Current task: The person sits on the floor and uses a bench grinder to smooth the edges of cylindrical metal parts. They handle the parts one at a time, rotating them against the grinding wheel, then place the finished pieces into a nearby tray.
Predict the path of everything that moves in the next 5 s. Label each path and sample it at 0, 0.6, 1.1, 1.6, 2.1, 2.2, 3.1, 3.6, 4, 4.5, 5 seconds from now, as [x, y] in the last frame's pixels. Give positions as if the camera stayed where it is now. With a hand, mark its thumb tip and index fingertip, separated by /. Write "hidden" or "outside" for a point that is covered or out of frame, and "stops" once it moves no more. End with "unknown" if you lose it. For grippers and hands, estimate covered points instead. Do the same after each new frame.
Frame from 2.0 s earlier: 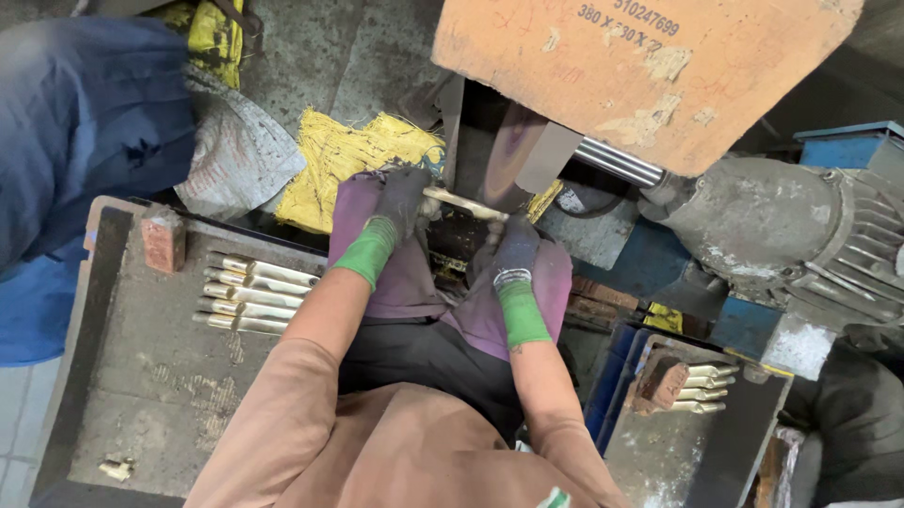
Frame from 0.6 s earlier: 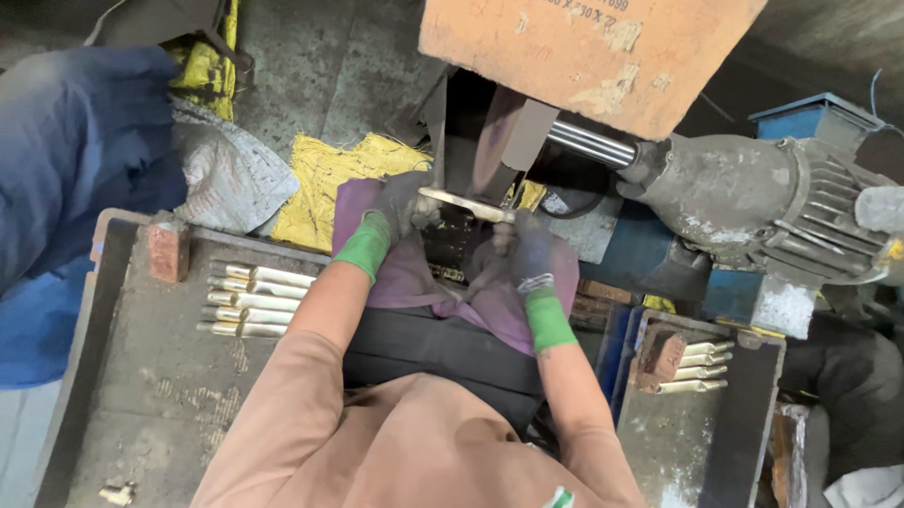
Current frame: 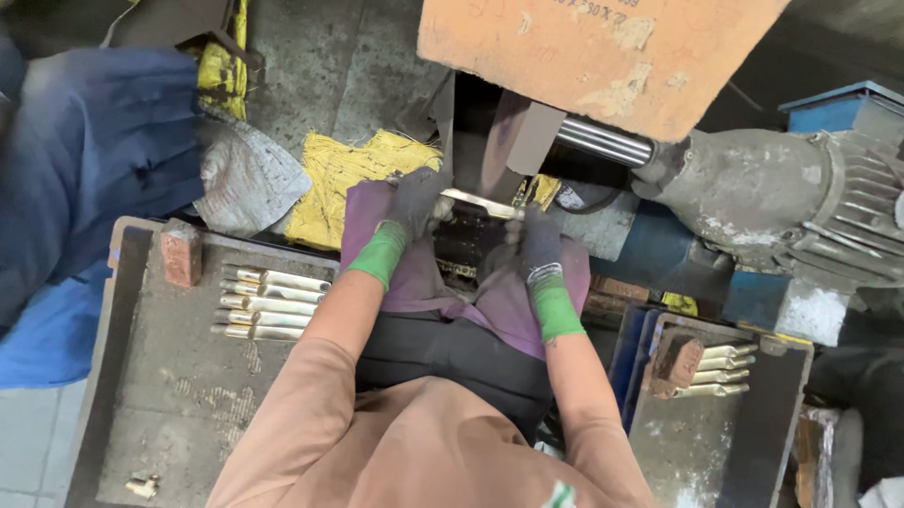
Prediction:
brass metal handle: [480, 203] [469, 200] [469, 197] [479, 202] [489, 203] [489, 203] [495, 205] [507, 265] [513, 320] [512, 333] [513, 336]
left hand: [449, 172]/[442, 194] [435, 175]/[434, 187] [437, 173]/[438, 185] [447, 177]/[446, 190] [457, 178]/[458, 192] [460, 177]/[460, 191] [466, 186]/[466, 195] [461, 221]/[468, 220] [462, 288]/[472, 272] [453, 319]/[460, 289] [454, 312]/[463, 290]
right hand: [534, 204]/[518, 212] [521, 204]/[508, 213] [519, 202]/[510, 206] [528, 205]/[515, 215] [538, 204]/[526, 214] [539, 204]/[526, 215] [545, 207]/[530, 218] [570, 288]/[546, 283] [600, 360]/[571, 332] [602, 369]/[580, 339] [601, 365]/[573, 345]

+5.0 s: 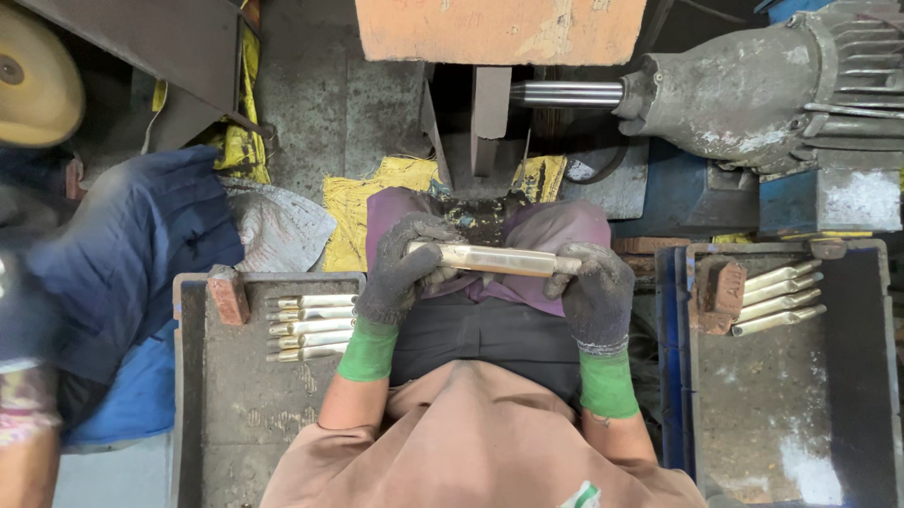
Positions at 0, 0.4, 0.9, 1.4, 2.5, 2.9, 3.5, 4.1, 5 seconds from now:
brass metal handle: [494, 260] [494, 257] [498, 261] [501, 263] [470, 257] [490, 245] [495, 180] [490, 175] [477, 177]
left hand: [432, 250]/[441, 233] [432, 249]/[442, 233] [454, 277]/[459, 251] [457, 278]/[461, 253] [391, 219]/[404, 205] [430, 228]/[444, 219] [459, 190]/[453, 158] [436, 149]/[445, 150] [421, 158]/[424, 153]
right hand: [581, 259]/[559, 254] [580, 254]/[560, 249] [576, 253]/[573, 248] [576, 261]/[576, 258] [494, 293]/[478, 279] [544, 237]/[534, 228] [539, 150]/[528, 158] [527, 168]/[532, 163] [517, 167]/[516, 162]

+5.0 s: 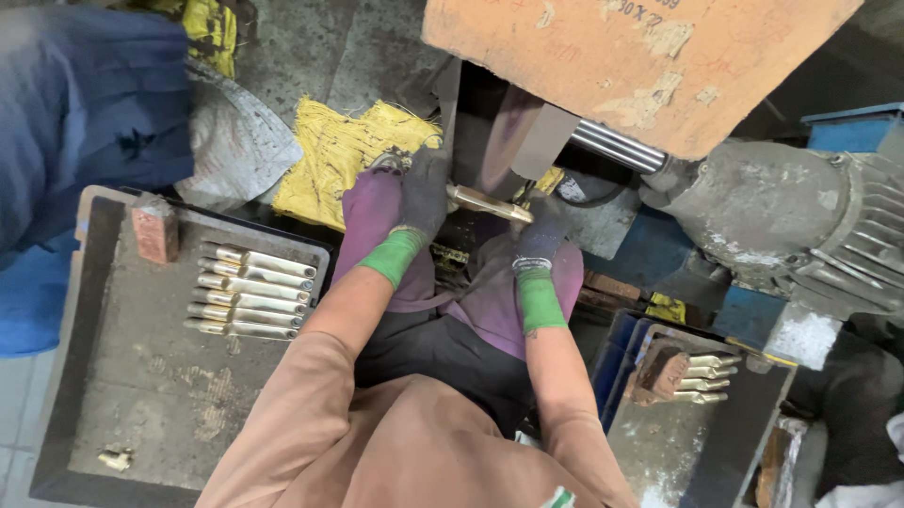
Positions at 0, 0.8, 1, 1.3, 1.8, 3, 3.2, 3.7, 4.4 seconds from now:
right hand: [530, 206]/[531, 200] [518, 214]/[524, 208] [536, 208]/[531, 205] [540, 212]/[537, 207] [527, 217]/[531, 204] [528, 222]/[532, 213] [520, 222]/[529, 212] [531, 216]/[531, 209] [521, 221]/[531, 216]

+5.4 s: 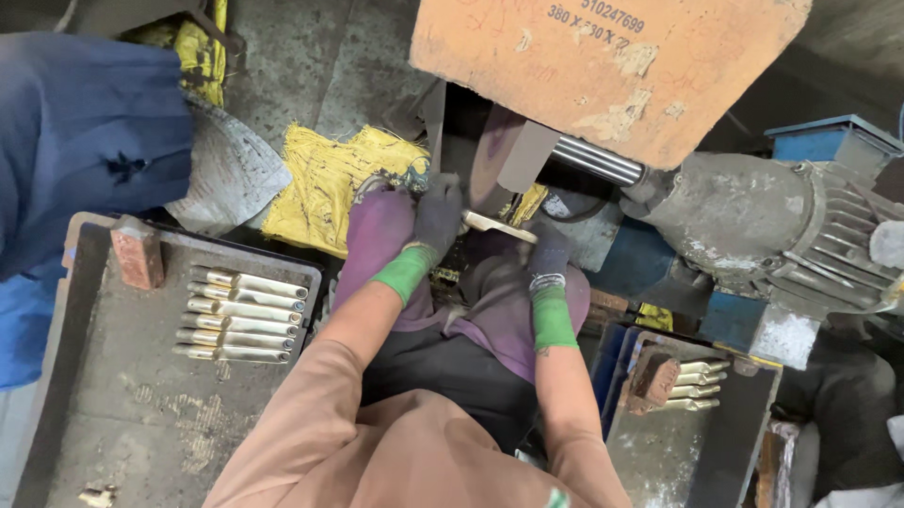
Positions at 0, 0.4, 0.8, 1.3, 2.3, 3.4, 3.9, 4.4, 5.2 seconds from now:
brass metal handle: [499, 227] [496, 226] [478, 219] [499, 225] [481, 218] [541, 365] [540, 374] [531, 363] [446, 283]
reddish-brown polishing compound block: [660, 377] [660, 377] [660, 377] [660, 377] [660, 377] [660, 377] [660, 377] [660, 377] [651, 333]
left hand: [456, 184]/[460, 182] [452, 188]/[453, 180] [435, 180]/[438, 177] [453, 192]/[457, 183] [435, 186]/[441, 181] [588, 268]/[597, 263] [594, 279]/[602, 277] [542, 293]/[552, 279] [438, 264]/[437, 216]
right hand: [536, 226]/[524, 229] [526, 231]/[528, 224] [508, 231]/[518, 225] [532, 235]/[522, 229] [512, 229]/[519, 222] [510, 445]/[508, 384] [498, 447]/[509, 393] [544, 434]/[541, 386] [639, 340]/[673, 334]

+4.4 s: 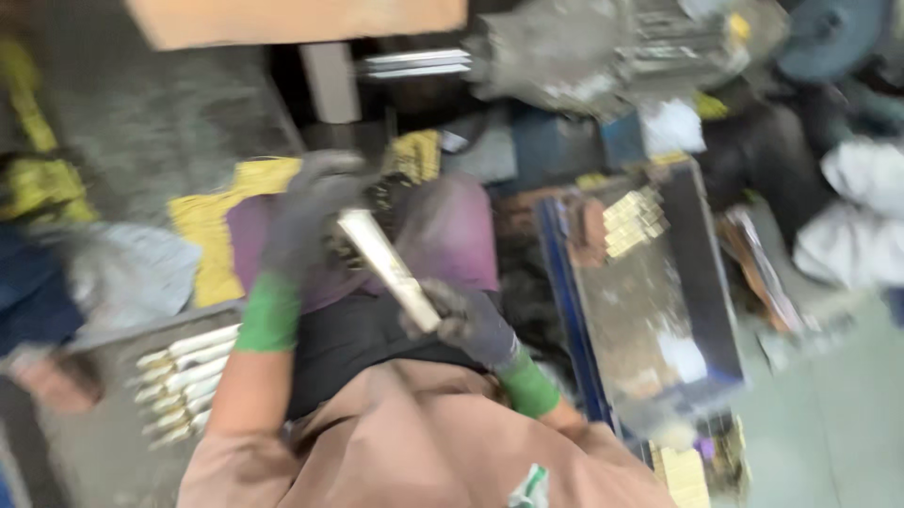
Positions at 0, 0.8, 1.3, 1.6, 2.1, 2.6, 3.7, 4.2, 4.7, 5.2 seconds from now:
brass metal handle: [386, 265] [301, 248] [295, 246] [292, 249] [289, 246] [295, 242] [305, 252] [312, 254] [322, 253] [352, 226]
reddish-brown polishing compound block: [589, 226] [533, 191] [351, 200] [340, 205] [345, 202] [353, 197] [447, 164] [588, 207] [579, 221] [579, 221]
left hand: [345, 195]/[351, 179] [276, 233]/[254, 192] [228, 197]/[237, 183] [225, 196]/[237, 185] [226, 196]/[237, 179] [230, 195]/[239, 178] [266, 212]/[265, 190] [260, 199]/[270, 178] [289, 221]/[281, 194] [310, 171]/[325, 182]
right hand: [440, 322]/[420, 284] [517, 201]/[546, 179] [341, 208]/[342, 186] [334, 207]/[334, 191] [339, 203]/[343, 181] [349, 199]/[354, 167] [429, 179]/[462, 132] [573, 205]/[609, 196] [499, 228]/[506, 212] [384, 260]/[371, 256]

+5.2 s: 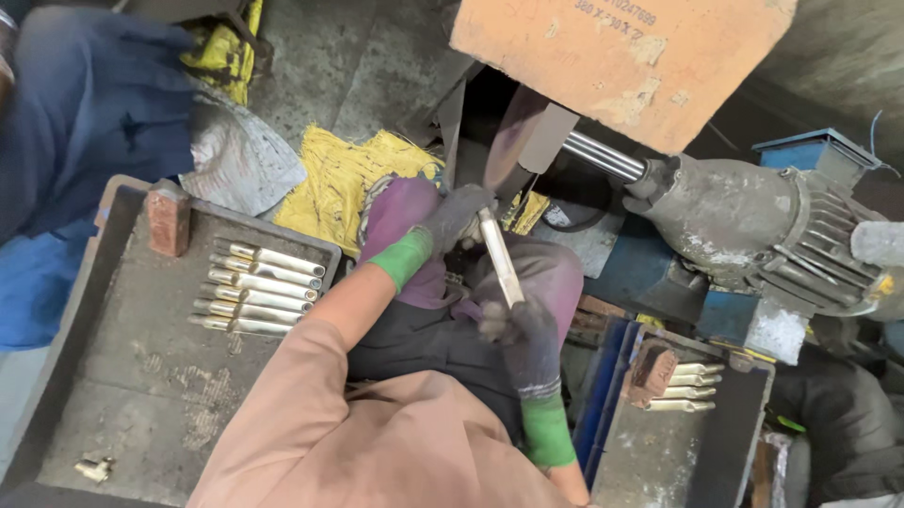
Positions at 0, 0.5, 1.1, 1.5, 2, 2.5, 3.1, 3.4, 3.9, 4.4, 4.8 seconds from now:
brass metal handle: [500, 258] [505, 220] [508, 209] [508, 212] [508, 210] [496, 206] [494, 211] [504, 211] stops
left hand: [492, 192]/[493, 206] [475, 183]/[487, 193] [474, 184]/[492, 191] [476, 190]/[492, 194] [480, 183]/[497, 191] [462, 187]/[482, 191] [459, 186]/[484, 190] [467, 175]/[489, 181] [465, 177]/[484, 184] [471, 186]/[498, 191] [475, 179]/[504, 186]
right hand: [519, 306]/[504, 294] [526, 232]/[513, 231] [528, 201]/[517, 203] [530, 210]/[517, 210] [525, 205]/[512, 204] [512, 195]/[503, 197] [514, 202]/[503, 202] [517, 204]/[497, 206] [513, 195]/[493, 195] [516, 201]/[497, 203] [513, 194]/[494, 196]

